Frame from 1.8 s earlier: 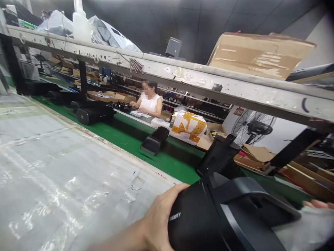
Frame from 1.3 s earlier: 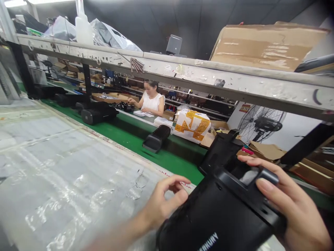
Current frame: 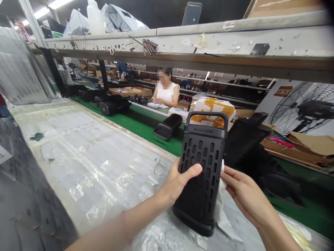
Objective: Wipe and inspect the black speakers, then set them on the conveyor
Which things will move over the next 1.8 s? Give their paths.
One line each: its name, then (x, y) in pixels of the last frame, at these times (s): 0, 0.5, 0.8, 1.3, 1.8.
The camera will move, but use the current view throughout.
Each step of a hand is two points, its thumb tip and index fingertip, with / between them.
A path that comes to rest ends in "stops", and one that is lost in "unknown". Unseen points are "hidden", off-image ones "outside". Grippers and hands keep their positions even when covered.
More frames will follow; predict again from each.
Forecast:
black speaker with handle: (201, 174) (193, 171) (188, 164) (189, 165) (203, 175)
white wiping cloth: (222, 202) (218, 193) (202, 195) (201, 207) (230, 214)
left hand: (200, 165)/(195, 158) (193, 157)/(189, 153) (186, 151)/(186, 151) (188, 153)/(187, 153) (203, 168)/(196, 158)
right hand: (215, 171)/(209, 164) (212, 176)/(216, 176) (197, 201)/(191, 204) (196, 204)/(200, 203) (234, 176)/(257, 152)

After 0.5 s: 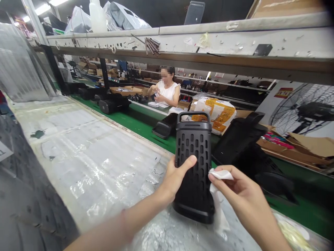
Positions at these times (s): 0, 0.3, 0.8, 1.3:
black speaker with handle: (194, 169) (188, 163) (189, 164) (204, 174)
white wiping cloth: (218, 192) (203, 193) (201, 205) (230, 212)
left hand: (194, 156)/(189, 152) (187, 150)/(186, 150) (189, 152)/(187, 152) (204, 167)/(196, 157)
right hand: (213, 175)/(216, 175) (197, 199)/(191, 202) (196, 202)/(200, 201) (234, 175)/(257, 152)

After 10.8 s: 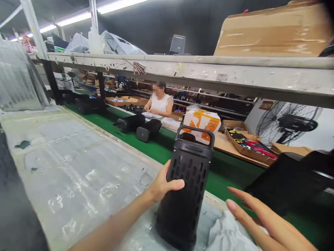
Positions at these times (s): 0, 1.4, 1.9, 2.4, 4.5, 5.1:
black speaker with handle: (282, 183) (212, 211) (240, 214) (238, 209) (212, 204) (206, 200)
white wiping cloth: (230, 236) hidden hidden hidden hidden (225, 184)
left hand: (185, 185)/(184, 165) (200, 189)/(194, 174) (216, 248)/(207, 182) outside/(200, 184) (210, 232)/(204, 173) (211, 229)/(199, 168)
right hand: (222, 200)/(219, 187) (234, 210)/(209, 202) unknown

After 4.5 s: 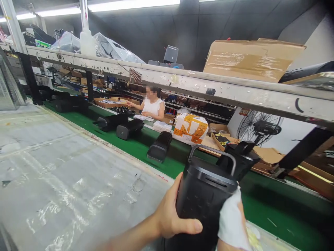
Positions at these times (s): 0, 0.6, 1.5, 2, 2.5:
black speaker with handle: (204, 206) (197, 202) (207, 203) (210, 203) (203, 211)
white wiping cloth: hidden (215, 186) (233, 197) (236, 188) (238, 181)
left hand: (204, 232)/(196, 177) (204, 229)/(192, 173) (209, 250)/(194, 179) (206, 247)/(191, 179) (204, 235)/(195, 177)

